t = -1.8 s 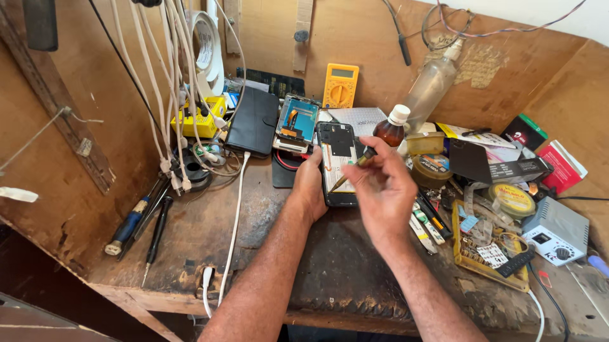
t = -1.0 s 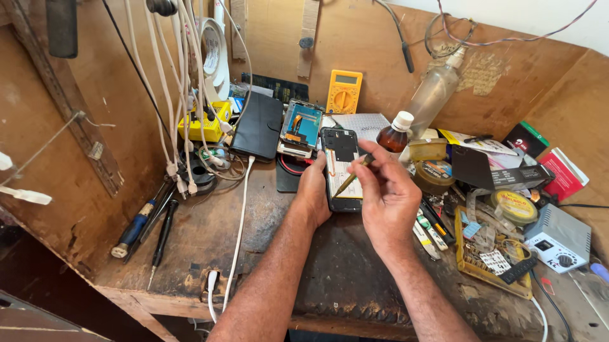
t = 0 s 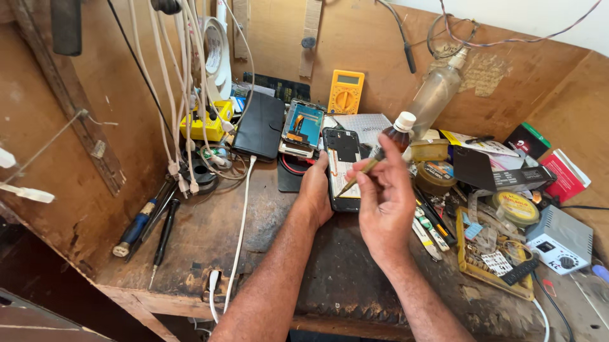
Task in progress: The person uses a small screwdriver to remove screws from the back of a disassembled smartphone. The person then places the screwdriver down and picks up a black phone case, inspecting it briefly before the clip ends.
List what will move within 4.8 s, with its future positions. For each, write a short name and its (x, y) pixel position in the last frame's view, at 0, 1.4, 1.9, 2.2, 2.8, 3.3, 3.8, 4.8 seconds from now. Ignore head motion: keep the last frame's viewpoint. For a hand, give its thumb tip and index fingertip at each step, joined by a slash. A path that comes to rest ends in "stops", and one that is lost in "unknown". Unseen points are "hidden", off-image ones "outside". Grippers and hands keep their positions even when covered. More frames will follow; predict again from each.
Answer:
right hand: (360, 173)/(381, 137) (341, 203)/(348, 199) (345, 194)/(349, 194) (382, 214)/(390, 204) (394, 176)/(390, 161) (364, 186)/(391, 156) (355, 189)/(377, 159) (335, 192)/(358, 158)

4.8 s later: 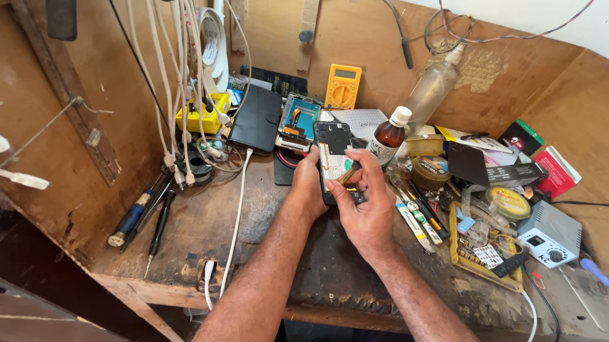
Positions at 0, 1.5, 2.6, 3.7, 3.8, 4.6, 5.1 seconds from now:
right hand: (330, 183)/(352, 149) (343, 173)/(357, 141) (342, 170)/(356, 138) (393, 173)/(420, 147) (392, 177)/(422, 148) (394, 181)/(393, 182) (398, 180)/(396, 176)

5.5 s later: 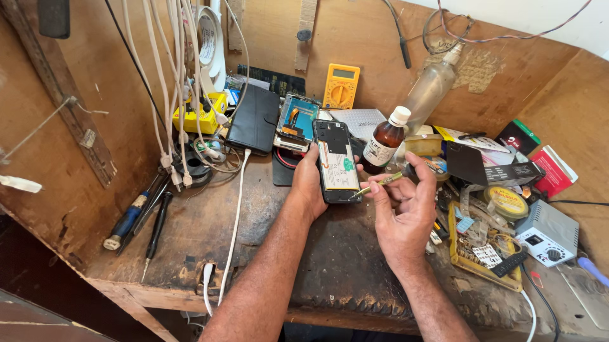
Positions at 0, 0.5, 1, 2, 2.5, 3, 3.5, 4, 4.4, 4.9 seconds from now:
right hand: (375, 184)/(407, 154) (373, 187)/(402, 158) (364, 188)/(386, 156) (365, 182)/(388, 151) (376, 172)/(384, 142) (360, 174)/(375, 143) (374, 169)/(379, 143) (364, 176)/(383, 141) (394, 173)/(412, 141) (350, 204)/(359, 196)

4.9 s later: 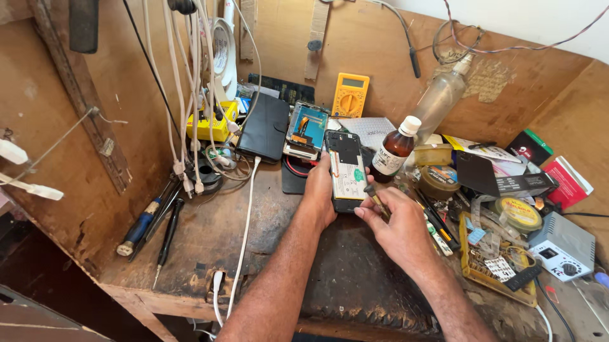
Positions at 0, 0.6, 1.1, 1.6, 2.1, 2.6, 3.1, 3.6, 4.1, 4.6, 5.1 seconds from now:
right hand: (360, 213)/(369, 206) (357, 210)/(366, 204) (368, 206)/(375, 203) (397, 204)/(404, 208) (415, 175)/(431, 160) (396, 186)/(423, 160) (380, 192)/(404, 164) (379, 193)/(395, 166) (378, 191)/(397, 158) (384, 196)/(398, 167) (379, 192)/(400, 164)

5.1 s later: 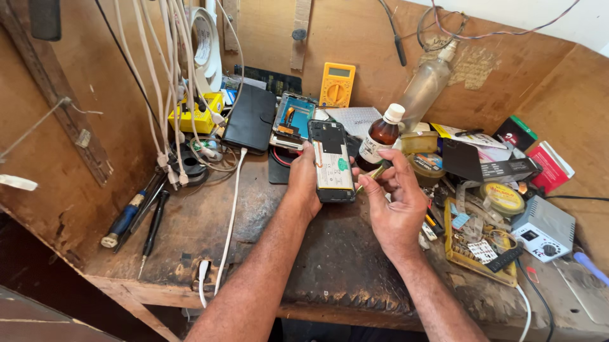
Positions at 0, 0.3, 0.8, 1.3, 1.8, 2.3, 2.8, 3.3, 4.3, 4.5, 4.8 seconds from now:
right hand: (363, 179)/(382, 150) (369, 182)/(390, 148) (372, 176)/(394, 150) (381, 179)/(399, 149) (373, 181)/(396, 149) (383, 177)/(402, 150) (381, 180)/(402, 147) (372, 182)/(398, 150) (380, 182)/(410, 154) (390, 179)/(421, 155) (410, 194)/(431, 184)

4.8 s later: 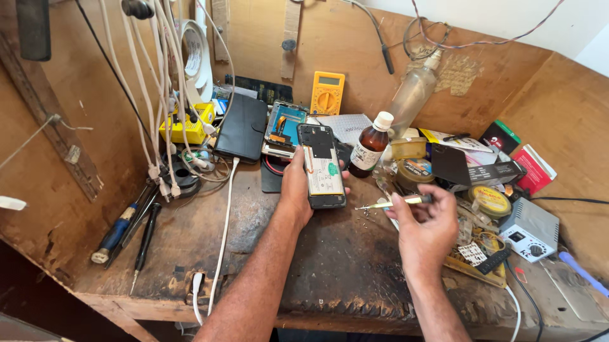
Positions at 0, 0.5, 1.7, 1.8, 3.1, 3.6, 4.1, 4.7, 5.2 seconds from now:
left hand: (299, 146)/(331, 150) (299, 146)/(333, 151) (300, 145)/(333, 150) (300, 145)/(332, 150) (298, 146)/(332, 150) (299, 147)/(332, 152) (299, 147)/(333, 150) (300, 146)/(334, 150) (311, 150)/(342, 152)
right hand: (398, 197)/(418, 187) (413, 219)/(429, 223) (394, 224)/(401, 225) (397, 222)/(404, 222) (459, 239)/(464, 238) (455, 243)/(456, 241) (450, 243)/(457, 240) (461, 238)/(463, 237) (455, 212)/(456, 213)

